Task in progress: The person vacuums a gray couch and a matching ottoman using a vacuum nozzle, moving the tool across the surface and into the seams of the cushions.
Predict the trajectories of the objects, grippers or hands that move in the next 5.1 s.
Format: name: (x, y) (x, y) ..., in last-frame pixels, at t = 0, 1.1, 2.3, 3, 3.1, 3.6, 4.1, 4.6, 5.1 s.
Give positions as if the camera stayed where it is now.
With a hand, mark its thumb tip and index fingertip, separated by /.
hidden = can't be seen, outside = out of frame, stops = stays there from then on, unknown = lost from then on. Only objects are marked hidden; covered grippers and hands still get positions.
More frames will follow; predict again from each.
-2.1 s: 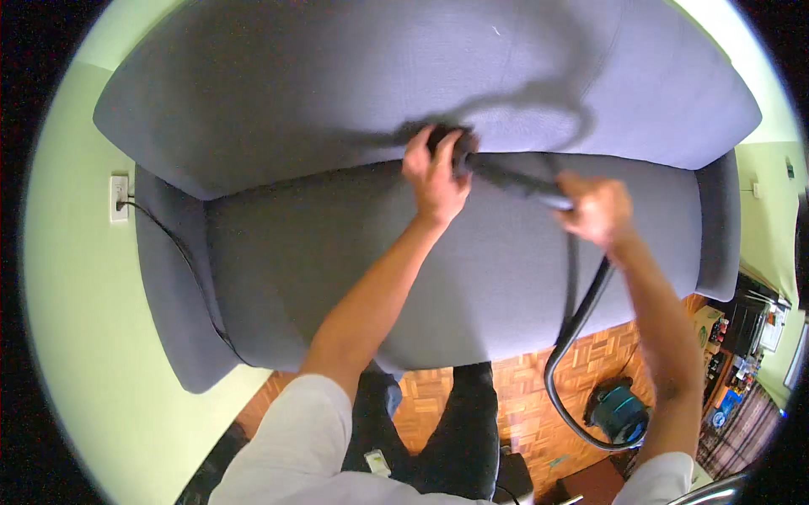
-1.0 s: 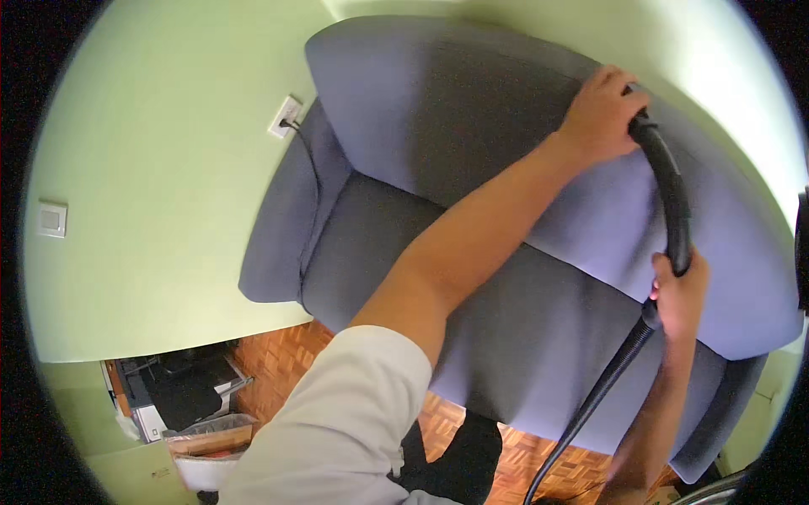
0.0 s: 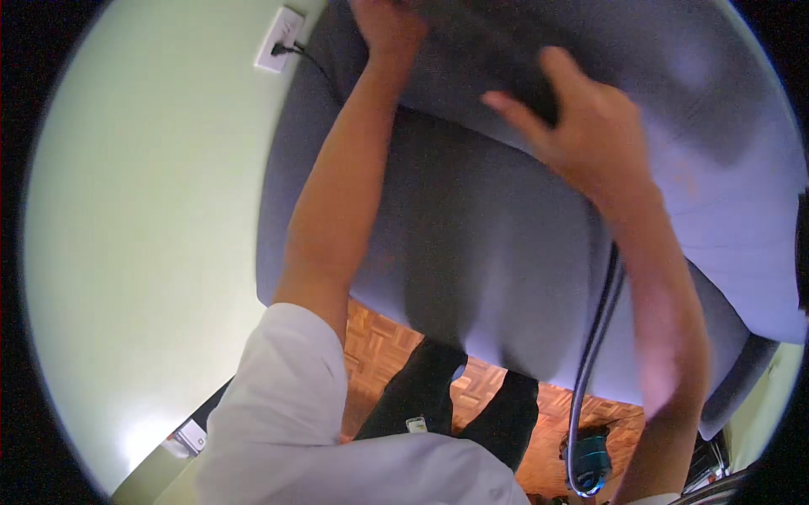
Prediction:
black vacuum hose handle with brush nozzle: (499, 61) (354, 126) (297, 339) (426, 218) (440, 186) (386, 261) (374, 110) (407, 95) (401, 333)
left hand: outside (333, 112)/(301, 90) (279, 303)/(250, 304) (385, 183)/(403, 154) (412, 142)/(432, 125) (364, 213)/(373, 196) (335, 78)/(334, 33) (363, 77)/(368, 36) (383, 299)/(374, 272)
right hand: (498, 103)/(548, 72) (359, 162)/(404, 143) (303, 352)/(324, 328) (439, 265)/(428, 284) (451, 215)/(432, 240) (398, 282)/(376, 303) (367, 141)/(394, 150) (387, 129)/(419, 134) (409, 348)/(431, 330)

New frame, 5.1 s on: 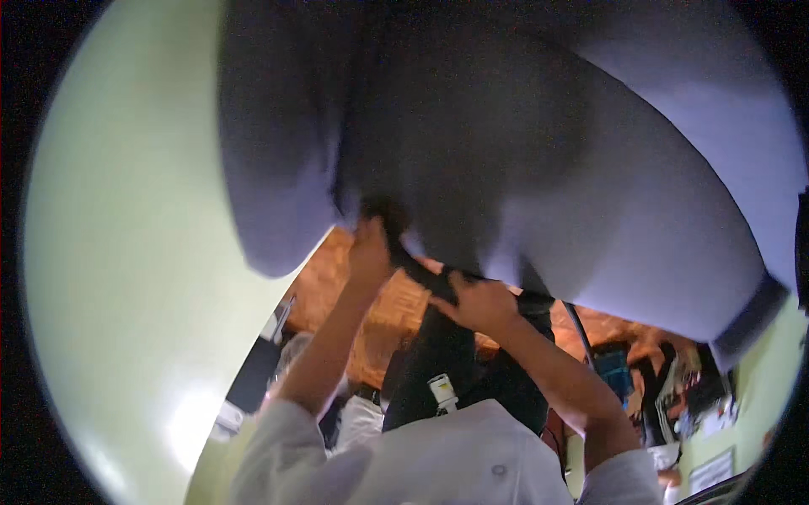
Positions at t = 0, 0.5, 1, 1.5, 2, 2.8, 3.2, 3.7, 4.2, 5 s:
black vacuum hose handle with brush nozzle: (423, 275) (591, 250) (638, 299) (643, 314) (689, 285) (642, 344) (741, 252) (633, 362) (744, 255) (695, 329)
left hand: (395, 235)/(380, 206) (570, 202)/(564, 183) (627, 267)/(644, 260) (652, 285)/(669, 286) (706, 259)/(719, 259) (655, 329)/(667, 329) (745, 227)/(755, 212) (649, 345)/(658, 344) (750, 228)/(761, 229) (709, 316)/(716, 315)
right hand: (437, 295)/(459, 268) (614, 278)/(616, 258) (638, 331)/(646, 316) (624, 345)/(628, 332) (670, 308)/(670, 302) (620, 364)/(623, 362) (735, 287)/(734, 279) (613, 378)/(617, 375) (735, 282)/(735, 276) (673, 347)/(673, 345)

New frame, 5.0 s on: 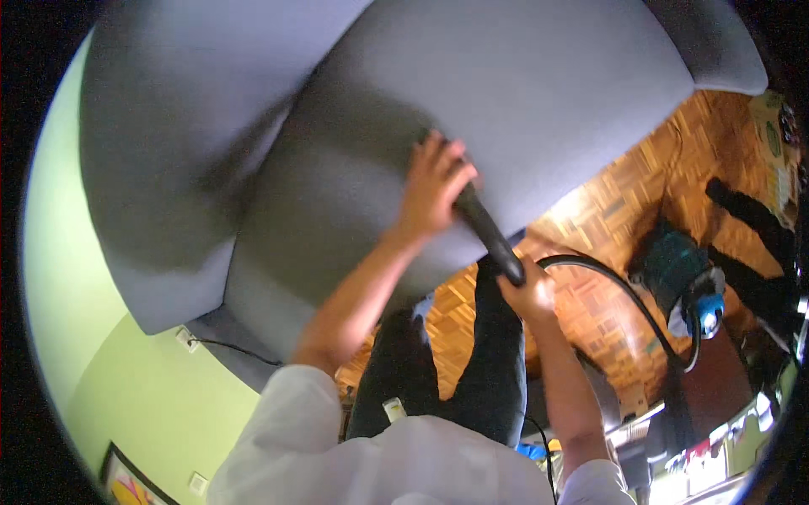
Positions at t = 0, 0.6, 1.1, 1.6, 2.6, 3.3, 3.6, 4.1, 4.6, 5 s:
black vacuum hose handle with brush nozzle: (484, 227) (497, 248) (474, 190) (424, 105) (449, 51) (646, 107) (692, 139) (662, 181) (676, 83) outside
left hand: (467, 189)/(474, 166) (483, 218)/(481, 198) (456, 141)/(459, 107) (409, 67)/(394, 40) (434, 19)/outside (613, 59)/(638, 46) (674, 106)/(691, 78) (643, 147)/(669, 108) (648, 55)/(644, 4) outside
right hand: (500, 279)/(518, 264) (510, 288)/(524, 272) (488, 243)/(503, 212) (446, 148)/(457, 131) (484, 87)/(493, 76) (651, 149)/(662, 141) (694, 181)/(700, 177) (659, 223)/(664, 220) (688, 131)/(692, 128) outside

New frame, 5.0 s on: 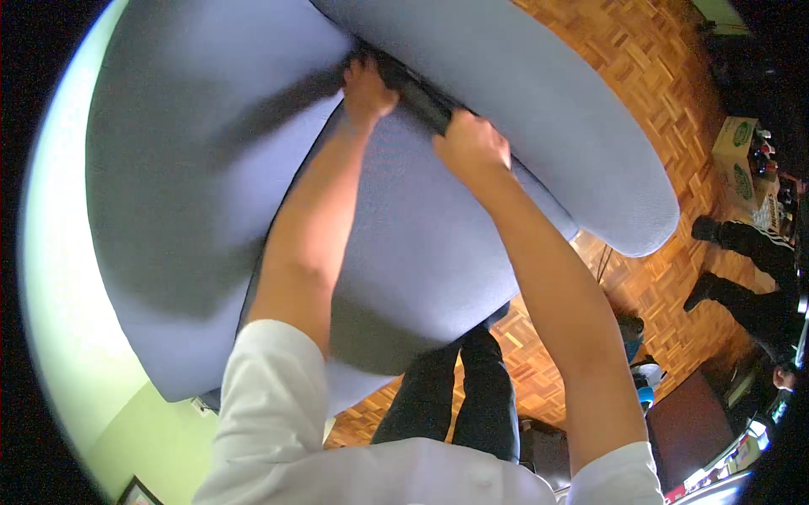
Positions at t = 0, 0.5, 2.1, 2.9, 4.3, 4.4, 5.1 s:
black vacuum hose handle with brush nozzle: (421, 104) (453, 296) (554, 271) (570, 287) (566, 324) (560, 332) (500, 223)
left hand: (388, 88)/(370, 50) (418, 265)/(403, 220) (553, 236)/(538, 198) (571, 243)/(584, 239) (561, 272)/(585, 265) (549, 274)/(576, 264) (476, 181)/(471, 151)
right hand: (441, 140)/(461, 130) (479, 340)/(495, 310) (564, 313)/(579, 299) (544, 311)/(544, 314) (541, 360)/(541, 361) (532, 371)/(534, 368) (509, 270)/(524, 261)

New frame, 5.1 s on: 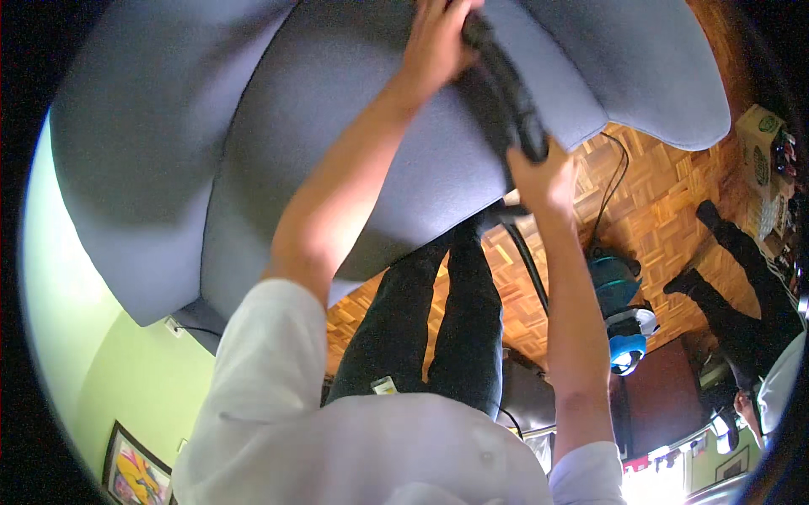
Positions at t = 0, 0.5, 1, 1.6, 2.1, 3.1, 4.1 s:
black vacuum hose handle with brush nozzle: (509, 91) (554, 178) (444, 252) (277, 126) (414, 284) outside (614, 29)
left hand: (484, 42)/(483, 8) (524, 132)/(546, 97) (418, 227)/(388, 187) (266, 121)/(241, 103) (386, 277)/(373, 250) unknown
right hand: (515, 148)/(532, 143) (547, 242)/(556, 240) (485, 291)/(491, 269) (300, 164)/(317, 143) (456, 303)/(459, 285) outside (625, 34)/(616, 51)

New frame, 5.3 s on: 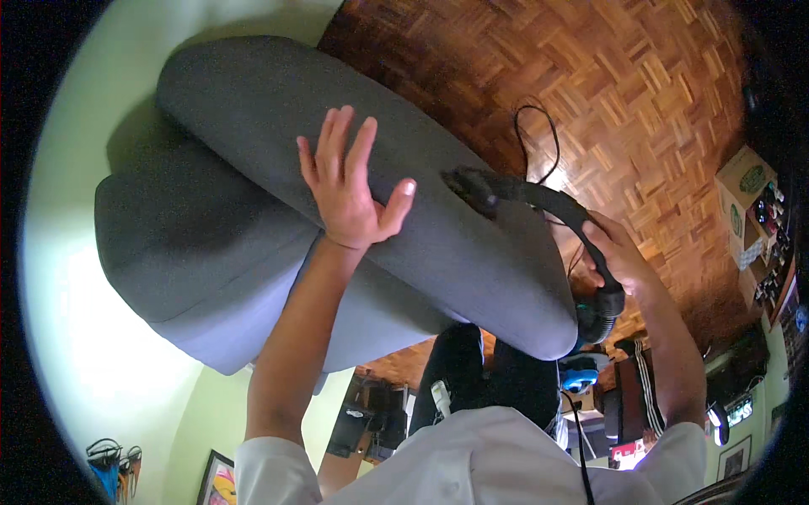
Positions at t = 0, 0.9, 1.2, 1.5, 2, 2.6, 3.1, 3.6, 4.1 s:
black vacuum hose handle with brush nozzle: (544, 197) (379, 52) (368, 71) (399, 101) (583, 242) (606, 266) (603, 277) (570, 298) (545, 311)
left hand: (414, 180)/(373, 120) (429, 199)/(379, 129) (406, 192)/(346, 117) (435, 186)/(358, 113) (410, 157)/(408, 136) (387, 150)/(386, 137) (377, 143)/(373, 130) (413, 132)/(393, 116) (514, 285)/(527, 260)
right hand: (584, 218)/(570, 218) (377, 59)/(396, 58) (402, 72)/(404, 84) (437, 120)/(428, 124) (607, 269)/(596, 261) (624, 281)/(614, 290) (620, 296)/(610, 304) (583, 348)/(593, 315) (552, 363)/(573, 339)

